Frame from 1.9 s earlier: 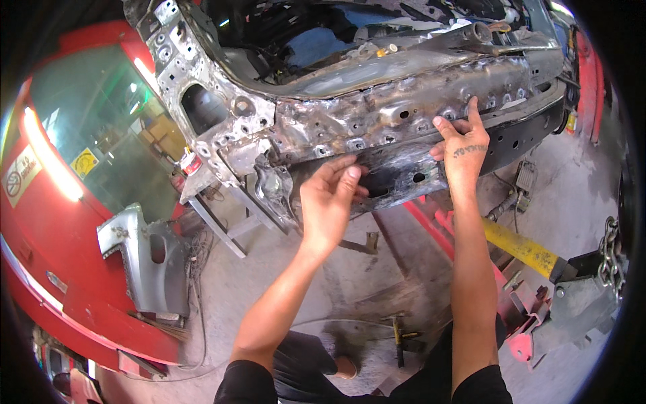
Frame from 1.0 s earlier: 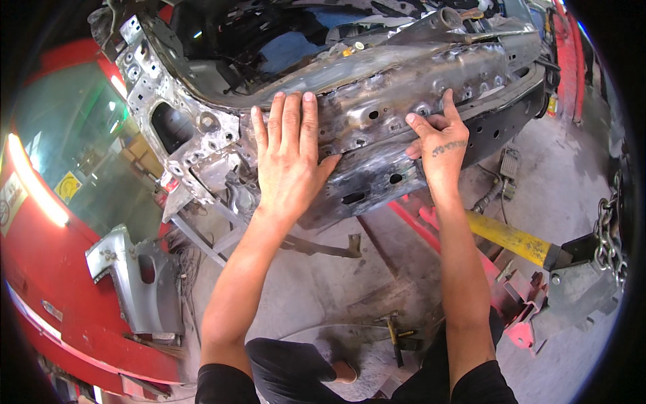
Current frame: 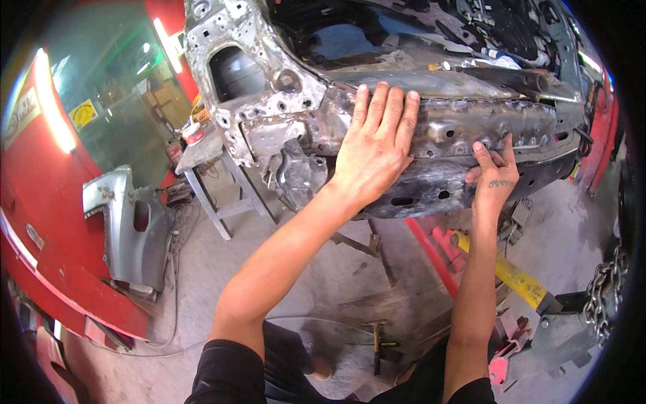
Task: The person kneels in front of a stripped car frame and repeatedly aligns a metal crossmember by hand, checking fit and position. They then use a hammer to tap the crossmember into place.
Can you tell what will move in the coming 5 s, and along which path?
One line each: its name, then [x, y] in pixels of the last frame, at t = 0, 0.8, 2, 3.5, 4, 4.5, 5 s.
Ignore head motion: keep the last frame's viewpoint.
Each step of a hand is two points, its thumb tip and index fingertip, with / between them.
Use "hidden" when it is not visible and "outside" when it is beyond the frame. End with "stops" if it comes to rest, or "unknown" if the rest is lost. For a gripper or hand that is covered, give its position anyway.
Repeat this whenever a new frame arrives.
locking pliers with yellow and gray grip: [430, 68] [430, 68] [430, 68] [407, 39] [466, 39] [485, 203] [437, 102]
left hand: [405, 161]/[414, 95] [413, 153]/[420, 98] [404, 159]/[418, 93] [408, 140]/[416, 96] stops
right hand: [476, 143]/[504, 136] [481, 145]/[510, 139] [480, 151]/[507, 141] [421, 71]/[427, 55] [465, 55]/[467, 75] [471, 235]/[469, 190] [509, 134]/[450, 61]

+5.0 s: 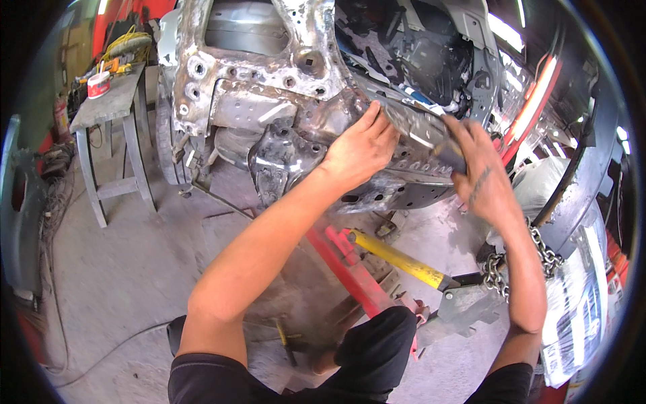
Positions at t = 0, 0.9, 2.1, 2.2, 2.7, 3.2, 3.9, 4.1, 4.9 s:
locking pliers with yellow and gray grip: [432, 139] [412, 102] [415, 94] [414, 95] [417, 93] [413, 94] [414, 86] [410, 93] [449, 86]
left hand: [376, 153]/[392, 129] [385, 152]/[404, 124] [389, 148]/[404, 122] [388, 148]/[404, 122] [386, 150]/[405, 121] [384, 150]/[405, 121] [377, 148]/[405, 119] [372, 151]/[404, 120] [363, 164]/[401, 122]
right hand: [465, 171]/[450, 120] [461, 112]/[437, 72] [460, 100]/[448, 76] [461, 100]/[449, 76] [461, 101]/[449, 78] [461, 99]/[451, 79] [458, 93]/[451, 78] [456, 96]/[452, 83] [438, 186]/[437, 175]

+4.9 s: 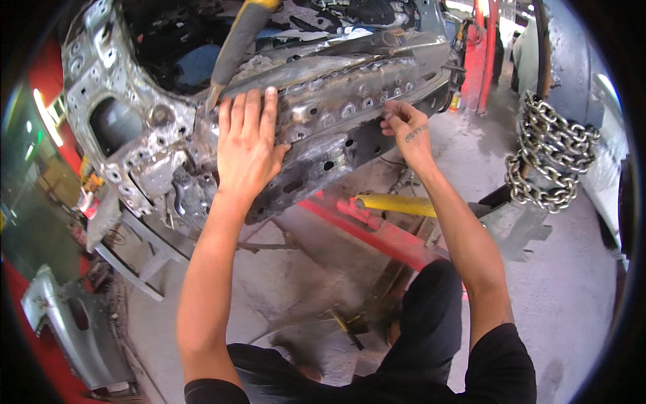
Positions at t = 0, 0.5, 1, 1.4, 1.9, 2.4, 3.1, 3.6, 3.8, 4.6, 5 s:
bare metal crossmember panel: [317, 101] [321, 102] [310, 102] [317, 100] [332, 92] [331, 95] [324, 97] [308, 104] stops
left hand: [279, 148]/[271, 89] [268, 154]/[264, 88] [267, 153]/[263, 89] [281, 148]/[284, 85] [324, 126]/[329, 73] [326, 123]/[326, 80] [334, 128]/[337, 90] [315, 170]/[322, 139] [308, 163]/[312, 130] [277, 159]/[269, 102] [274, 151]/[260, 91]
right hand: [388, 113]/[383, 101] [402, 77]/[408, 72] [402, 75]/[409, 69] [400, 73]/[407, 69] [400, 73]/[403, 68] [399, 80]/[408, 67] [400, 82]/[409, 73] [401, 82]/[409, 72] [401, 82]/[410, 72] [405, 81]/[411, 72] [406, 80]/[411, 71]

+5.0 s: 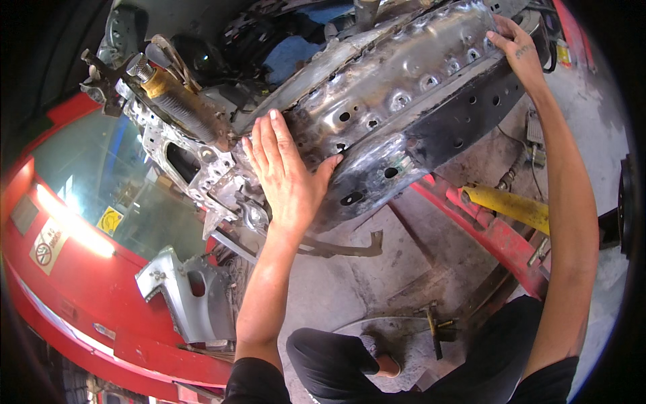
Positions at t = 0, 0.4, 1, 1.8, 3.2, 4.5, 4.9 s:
bare metal crossmember panel: [359, 97] [362, 98] [364, 93] [375, 82] [389, 74] [368, 97] [362, 98]
left hand: [332, 159]/[278, 110] [334, 159]/[278, 110] [342, 156]/[292, 102] [391, 112]/[366, 48] [404, 101]/[388, 35] [407, 91]/[391, 33] [414, 91]/[402, 38]
right hand: [491, 32]/[493, 17] [494, 31]/[493, 17] [487, 31]/[488, 19] [480, 31]/[484, 17] [487, 34]/[491, 25] [506, 63]/[515, 38] [486, 185]/[483, 160]

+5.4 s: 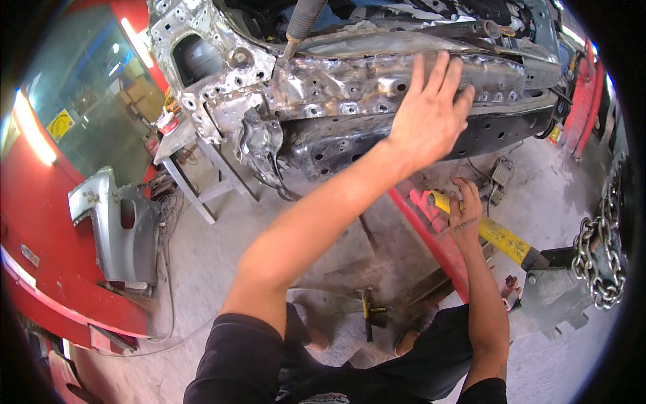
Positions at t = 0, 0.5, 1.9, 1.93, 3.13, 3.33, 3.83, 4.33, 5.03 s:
rusty locking pliers: hidden hidden hidden hidden hidden hidden hidden [542, 118] [435, 239]
left hand: [460, 126]/[468, 91] [358, 125]/[346, 122] [353, 118]/[335, 120] [353, 118]/[335, 120] [317, 271]/[314, 267] [313, 269]/[309, 266] [314, 275]/[310, 268] [312, 283]/[310, 273] [247, 310]/[242, 300]
right hand: [456, 196]/[455, 179] [430, 196]/[427, 180] [406, 208]/[403, 188] [407, 208]/[404, 188] [491, 33]/[490, 12] [467, 46]/[464, 25] [468, 50]/[475, 25] [559, 105]/[530, 106] [432, 267]/[415, 232]

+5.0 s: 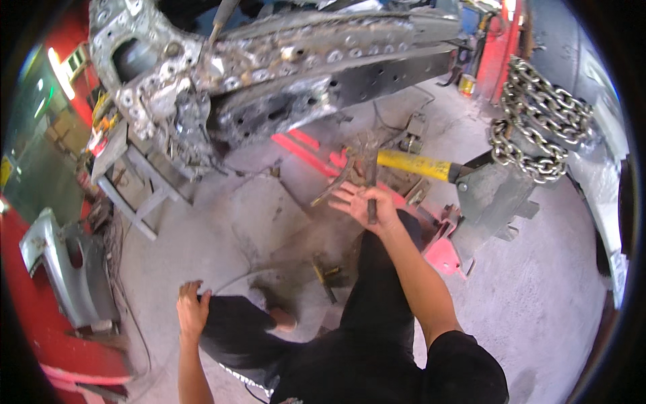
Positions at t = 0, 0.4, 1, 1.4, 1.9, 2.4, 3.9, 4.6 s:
rusty locking pliers: [359, 172] [352, 180] [346, 214] [316, 214] [391, 317] outside [586, 254] [544, 129]
left hand: [209, 295]/[201, 286] [234, 302]/[227, 289] [234, 299]/[234, 293] [241, 329]/[240, 324] [203, 299]/[203, 297] [318, 381]/[313, 366] [527, 201]/[521, 206] [478, 139]/[480, 144]
right hand: [364, 195]/[341, 172] [364, 193]/[348, 196] [347, 218]/[344, 226] [326, 251]/[338, 261] [406, 371]/[418, 323] outside [587, 267]/[585, 270] [556, 137]/[551, 145]

